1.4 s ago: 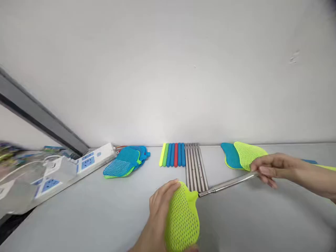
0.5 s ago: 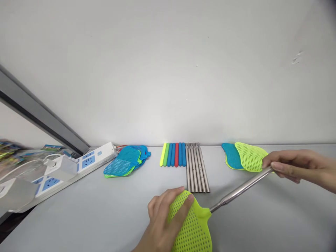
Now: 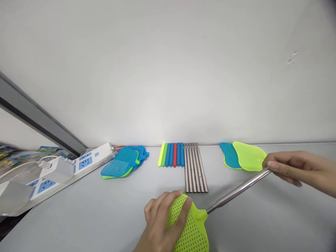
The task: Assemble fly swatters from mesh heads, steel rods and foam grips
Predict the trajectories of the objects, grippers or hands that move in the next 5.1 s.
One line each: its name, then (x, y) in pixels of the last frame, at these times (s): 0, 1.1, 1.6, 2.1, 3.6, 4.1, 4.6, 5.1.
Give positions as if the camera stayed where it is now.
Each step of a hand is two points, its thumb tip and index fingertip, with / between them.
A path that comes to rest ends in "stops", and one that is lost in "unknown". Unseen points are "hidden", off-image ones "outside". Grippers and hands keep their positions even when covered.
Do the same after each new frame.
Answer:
lime green mesh swatter head: (186, 230) (182, 225) (174, 218) (169, 228) (175, 207) (177, 216) (180, 220) (181, 218)
telescopic steel rod: (242, 189) (231, 185) (233, 193) (241, 233) (236, 207) (239, 212) (246, 227) (245, 224)
left hand: (186, 227)/(191, 201) outside/(185, 195) (191, 235)/(189, 196) (197, 248)/(196, 218) (178, 193)/(177, 191) (189, 212)/(182, 203) (192, 217)/(184, 206) (190, 214)/(185, 203)
right hand: (268, 168)/(286, 182) (251, 156)/(271, 180) (251, 182)/(269, 204) (253, 241)/outside (233, 210)/(234, 219) (234, 213)/(237, 228) (231, 219)/(247, 246) (229, 216)/(243, 246)

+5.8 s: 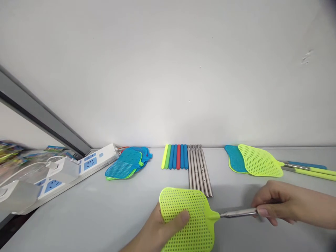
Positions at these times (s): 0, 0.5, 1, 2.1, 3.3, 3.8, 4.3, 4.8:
lime green mesh swatter head: (186, 220) (186, 225) (185, 229) (184, 224) (184, 228) (183, 221) stops
telescopic steel rod: (252, 211) (250, 215) (249, 219) (248, 221) (250, 223) (248, 219) stops

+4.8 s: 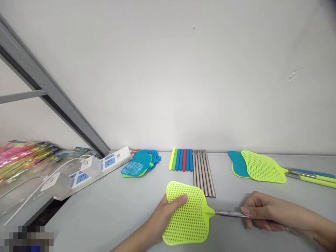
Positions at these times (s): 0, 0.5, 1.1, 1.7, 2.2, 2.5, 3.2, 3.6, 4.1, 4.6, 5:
lime green mesh swatter head: (186, 213) (188, 214) (187, 215) (188, 216) (189, 224) (188, 224) (193, 229) (217, 164) (269, 149) (276, 174) (270, 174)
telescopic steel rod: (249, 216) (249, 217) (250, 218) (250, 218) (252, 224) (251, 223) outside (267, 237) (252, 231) (224, 221) (222, 223)
lime green foam grip: (172, 159) (172, 159) (172, 159) (172, 159) (172, 159) (172, 159) (172, 159) (172, 159) (172, 159) (169, 159) (163, 159)
left hand: (186, 194)/(190, 194) (188, 197)/(192, 196) (189, 195)/(194, 191) (190, 198)/(194, 194) (196, 212)/(197, 206) (196, 211)/(197, 206) (187, 198)/(192, 206) (176, 185)/(178, 170) (174, 186)/(174, 167) (173, 185)/(170, 166) (172, 185)/(168, 168)
right hand: (241, 206)/(250, 230) (244, 210)/(252, 232) (247, 213)/(253, 232) (249, 214)/(253, 232) (249, 223)/(261, 245) (248, 222)/(259, 242) (241, 250)/outside (249, 210)/(252, 233) (254, 194)/(247, 202) (241, 196)/(237, 206) (242, 189)/(234, 204)

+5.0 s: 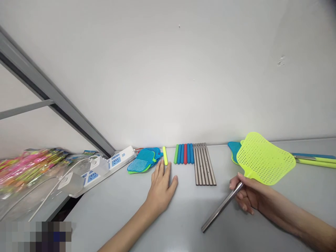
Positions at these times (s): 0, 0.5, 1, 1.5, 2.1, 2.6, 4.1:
lime green mesh swatter head: (265, 158) (265, 159) (266, 169) (286, 173) (292, 180) (292, 179) (279, 169)
telescopic steel rod: (223, 206) (225, 207) (218, 203) (216, 186) (222, 169) (220, 174) (223, 182)
lime green foam grip: (165, 155) (163, 155) (167, 167) (181, 170) (180, 171) (179, 175) (197, 190)
left hand: (175, 177)/(170, 163) (170, 173)/(162, 155) (163, 171)/(156, 156) (172, 173)/(168, 164) (169, 171)/(170, 170) (172, 172)/(174, 169) (191, 192)/(191, 203)
right hand: (240, 175)/(232, 189) (241, 173)/(231, 187) (242, 176)/(226, 179) (243, 177)/(227, 177) (253, 170)/(237, 167) (242, 173)/(233, 170) (240, 176)/(227, 173)

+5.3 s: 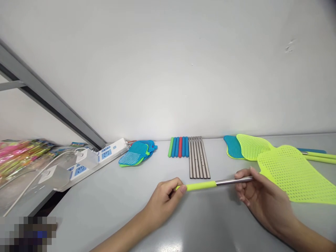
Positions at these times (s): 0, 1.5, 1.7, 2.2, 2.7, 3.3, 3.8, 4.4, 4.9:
lime green mesh swatter head: (295, 176) (307, 187) (307, 184) (282, 153) (249, 109) (210, 120) (209, 127) (219, 130) (225, 124)
telescopic steel rod: (225, 182) (237, 207) (236, 204) (231, 187) (216, 186) (192, 197) (191, 205) (197, 205) (203, 195)
lime green foam grip: (197, 186) (209, 215) (209, 212) (207, 202) (205, 211) (189, 221) (189, 228) (190, 228) (194, 217)
left hand: (185, 186)/(178, 199) (197, 217)/(188, 229) (196, 214)/(189, 227) (201, 215)/(202, 219) (213, 230)/(206, 236) (186, 198)/(183, 243) (187, 200)/(181, 251) (188, 202)/(186, 249) (191, 197)/(195, 237)
right hand: (250, 168)/(240, 177) (246, 178)/(260, 208) (246, 177)/(259, 207) (239, 158)/(240, 171) (221, 123)/(235, 148) (193, 132)/(204, 161) (193, 144)/(202, 173) (197, 146)/(208, 175) (200, 134)/(212, 162)

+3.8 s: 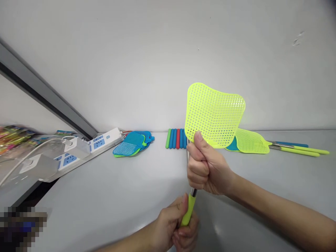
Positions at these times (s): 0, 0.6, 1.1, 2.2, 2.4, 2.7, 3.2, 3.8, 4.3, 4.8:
lime green mesh swatter head: (215, 116) (224, 120) (230, 113) (227, 133) (222, 142) (256, 139) (247, 143) (274, 149) (258, 140) (260, 122)
telescopic steel rod: (194, 193) (201, 192) (206, 182) (204, 187) (198, 187) (198, 177) (203, 195) (198, 176) (201, 181) (204, 186)
lime green foam grip: (187, 213) (188, 213) (193, 204) (196, 210) (189, 207) (186, 186) (199, 201) (190, 179) (199, 213) (194, 216)
left hand: (186, 188)/(180, 234) (187, 190)/(184, 232) (190, 185)/(193, 221) (200, 192)/(193, 227) (195, 194)/(191, 224) (194, 186)/(187, 200) (204, 196)/(198, 220) (193, 182)/(189, 195) (203, 195)/(196, 227) (204, 192)/(215, 210)
right hand: (197, 133)/(204, 162) (201, 135)/(210, 164) (205, 123)/(214, 152) (212, 134)/(215, 159) (206, 142)/(210, 163) (227, 138)/(222, 164) (220, 146)/(220, 173) (231, 140)/(229, 170) (222, 148)/(228, 180) (217, 140)/(229, 174)

